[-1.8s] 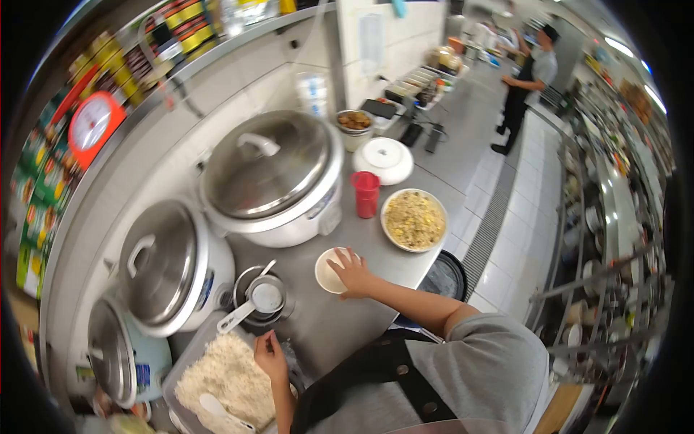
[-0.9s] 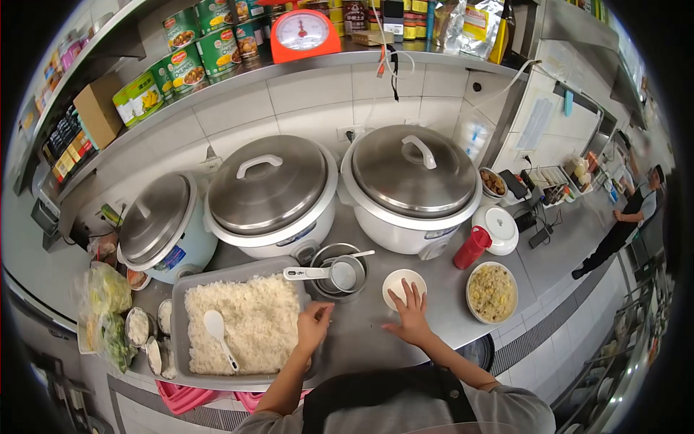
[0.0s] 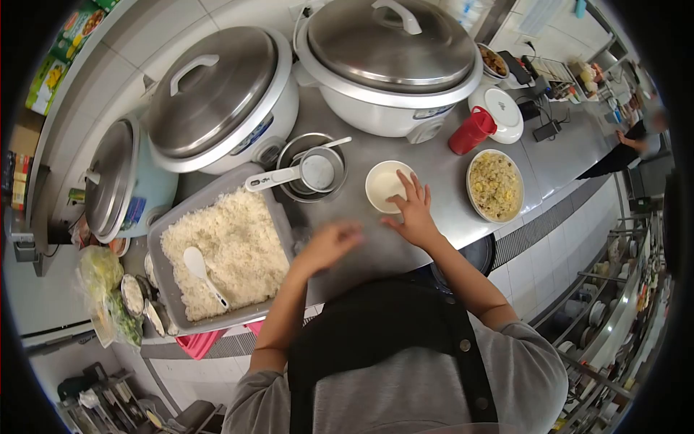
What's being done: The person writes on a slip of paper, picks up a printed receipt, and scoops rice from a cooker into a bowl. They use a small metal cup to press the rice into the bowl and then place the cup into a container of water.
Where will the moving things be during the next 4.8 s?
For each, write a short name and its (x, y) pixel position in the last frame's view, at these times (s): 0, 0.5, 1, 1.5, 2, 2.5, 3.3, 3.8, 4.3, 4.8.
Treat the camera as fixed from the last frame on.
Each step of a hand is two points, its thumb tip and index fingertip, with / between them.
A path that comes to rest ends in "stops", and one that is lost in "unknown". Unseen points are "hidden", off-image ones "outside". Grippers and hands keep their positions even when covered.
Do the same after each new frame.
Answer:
small metal cup: (320, 170) (323, 170) (311, 173) (293, 212) (293, 213) stops
smartphone: hidden hidden hidden hidden hidden (591, 95) (572, 179) (572, 185) (562, 182) (556, 176)
thin round press disc: (318, 171) (321, 170) (312, 172) (297, 208) (298, 209) (295, 213) stops
left hand: (356, 237)/(355, 226) (317, 167)/(306, 155) (301, 166)/(291, 161) (283, 204)/(274, 206) (285, 203)/(278, 208) (281, 207)/(274, 207) stops
right hand: (387, 220)/(391, 202) (389, 210)/(392, 192) (440, 158)/(444, 149) unknown

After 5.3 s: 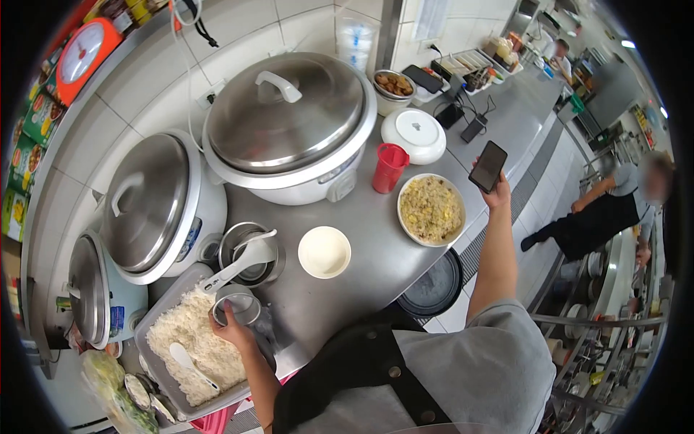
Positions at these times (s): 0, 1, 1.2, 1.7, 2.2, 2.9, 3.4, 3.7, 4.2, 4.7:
small metal cup: (236, 307) (235, 308) (238, 307) (238, 305) (234, 306) (232, 308) (197, 322) (185, 374) (188, 393) (187, 392)
smartphone: (488, 166) outside outside outside outside hidden hidden hidden hidden hidden
steel rice cooker lid with white handle: (144, 202) (144, 202) (144, 202) (144, 202) (144, 202) (144, 202) (144, 202) (146, 210) (101, 225) (85, 277)
thin round press disc: (239, 304) (237, 305) (238, 303) (239, 301) (234, 302) (232, 304) (200, 322) (185, 374) (188, 393) (187, 392)
left hand: (226, 302)/(221, 302) (224, 303)/(221, 307) (226, 303)/(221, 307) (227, 304)/(221, 306) (224, 305)/(219, 308) (220, 308)/(216, 309) (200, 336)/(191, 323) (203, 379)/(177, 373) (206, 395)/(175, 393) (202, 394)/(190, 400)
right hand: (499, 166)/(484, 155) outside outside outside outside outside (114, 196)/(97, 174) (126, 190)/(120, 186) (85, 207)/(87, 189) (66, 275)/(62, 250)

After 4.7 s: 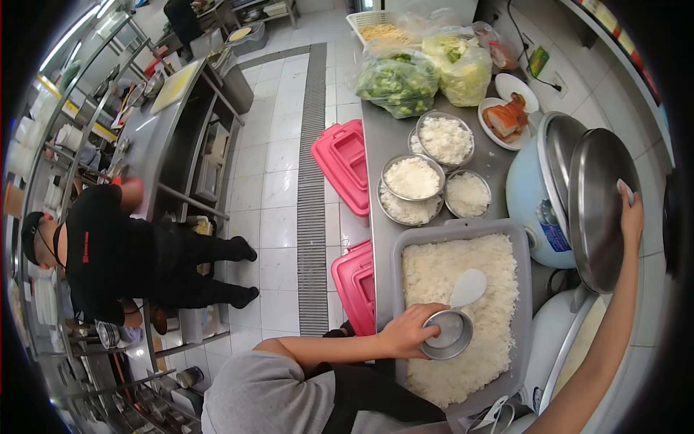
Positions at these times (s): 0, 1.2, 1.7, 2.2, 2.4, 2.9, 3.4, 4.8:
small metal cup: (445, 333) (448, 344) (446, 342) (459, 394) (451, 399) (533, 378) (542, 370) (542, 371)
white plastic rice paddle: outside outside (495, 423) (497, 412) (500, 426) (589, 356) (583, 321) (573, 339)
thin round press disc: (445, 331) (447, 346) (447, 345) (459, 397) (447, 402) (528, 380) (538, 370) hidden
left hand: (432, 356)/(435, 333) (436, 362)/(446, 340) (432, 362)/(449, 330) (436, 410)/(476, 372) (429, 416)/(466, 381) (516, 397)/(552, 353) (524, 383)/(572, 347) (525, 385)/(572, 348)
right hand: (623, 187)/(636, 194) (624, 336)/(633, 325) outside (495, 432)/(497, 430) outside (592, 379)/(593, 370) (588, 338)/(586, 335) (573, 357)/(572, 351)

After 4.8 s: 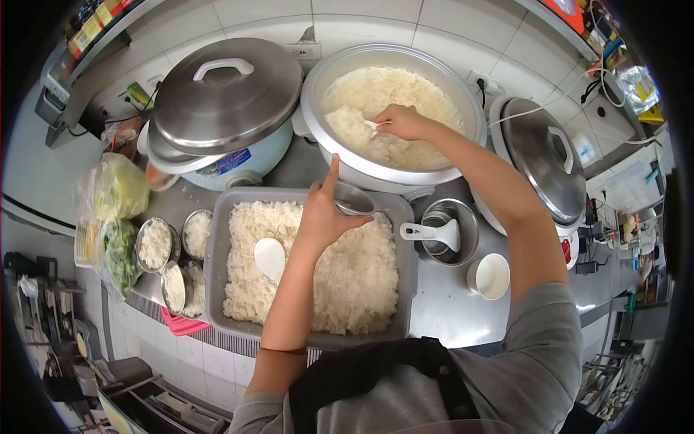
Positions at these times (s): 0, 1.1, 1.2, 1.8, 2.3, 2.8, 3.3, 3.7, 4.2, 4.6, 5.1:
small metal cup: (351, 201) (367, 144) (360, 145) (364, 159) (327, 177) (314, 225) (309, 259) (328, 257) (327, 200) (341, 177) (318, 206)
white plastic rice paddle: (365, 124) (377, 127) (375, 138) (418, 129) (339, 151) (360, 82) (363, 110) (355, 122) (378, 130) (364, 120) (338, 185)
left hand: (367, 221)/(332, 155) (387, 162)/(306, 105) (387, 165)/(304, 106) (386, 177)/(304, 127) (360, 185)/(268, 160) (347, 238)/(247, 220) (338, 267)/(249, 255) (355, 273)/(273, 245) (360, 218)/(266, 182) (374, 189)/(276, 160) (351, 215)/(263, 187)
right hand: (379, 131)/(374, 129) (429, 152)/(403, 133) (423, 163)/(401, 146) (436, 177)/(431, 152) (385, 210)/(368, 169) (383, 86)/(379, 84) (378, 105)/(376, 108) (364, 124)/(367, 120) (394, 139)/(397, 141) (405, 169)/(391, 139) (383, 259)/(368, 216)

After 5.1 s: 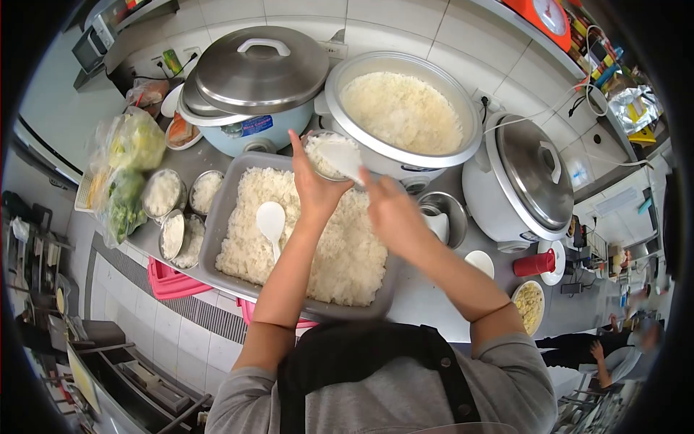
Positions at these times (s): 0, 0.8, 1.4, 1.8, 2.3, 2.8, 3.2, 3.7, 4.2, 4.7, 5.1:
small metal cup: (330, 156) (343, 178) (330, 195) (341, 223) (355, 227) (215, 224) (207, 223) (206, 223) (221, 218) (224, 220) (238, 221)
steel rice cooker lid with white handle: (261, 69) (261, 69) (261, 69) (261, 69) (261, 69) (261, 69) (261, 69) (237, 68) (393, 94) (409, 100) (411, 102)
white plastic rice paddle: (346, 159) (353, 175) (349, 177) (326, 226) (339, 222) (348, 230) stops
left hand: (355, 172)/(290, 130) (365, 196)/(303, 156) (349, 215)/(295, 162) (354, 244)/(313, 196) (363, 243)/(330, 197) (228, 225)/(199, 213) (226, 224)/(178, 224) (229, 223)/(178, 223) (241, 222)/(191, 212) (244, 223)/(195, 211) (257, 225)/(208, 209)
right hand: (378, 208)/(370, 167) (371, 219)/(369, 189) (383, 201)/(364, 173) (365, 245)/(352, 237) (388, 252)/(374, 227) (322, 216)/(299, 175) (262, 34)/(267, 14) (246, 43)/(237, 34) (406, 64)/(393, 56) (420, 78)/(413, 65) (408, 97)/(404, 70)

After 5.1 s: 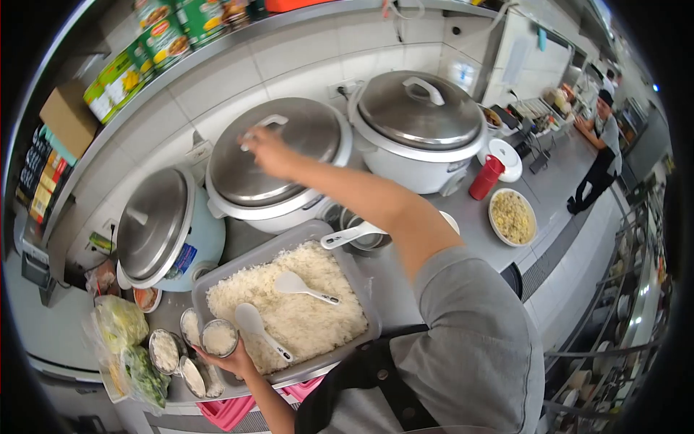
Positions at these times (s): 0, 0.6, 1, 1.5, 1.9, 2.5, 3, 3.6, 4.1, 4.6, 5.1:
small metal cup: (219, 339) (379, 290) (478, 216) (436, 233) (471, 198) (511, 246) (507, 251) (495, 266) (379, 217) (394, 221) (394, 221)
thin round press disc: hidden hidden hidden hidden (457, 229) (460, 230) (471, 210) (503, 266) (391, 221) (479, 242) hidden
left hand: (234, 332)/(193, 345) (417, 297)/(347, 285) (430, 267)/(413, 251) (340, 300)/(305, 299) (447, 244)/(440, 227) (455, 245)/(452, 222) (464, 218)/(460, 198) (498, 291)/(497, 243) (388, 231)/(366, 193) (543, 308)/(543, 305) (593, 319)/(594, 317)
right hand: (260, 158)/(240, 141) (406, 267)/(366, 275) (492, 204)/(477, 203) (435, 248)/(439, 233) (474, 203)/(475, 199) (512, 248)/(515, 243) (515, 248)/(514, 246) (510, 261)/(493, 251) (490, 319)/(483, 319) (482, 397)/(479, 399) (525, 405)/(523, 408)

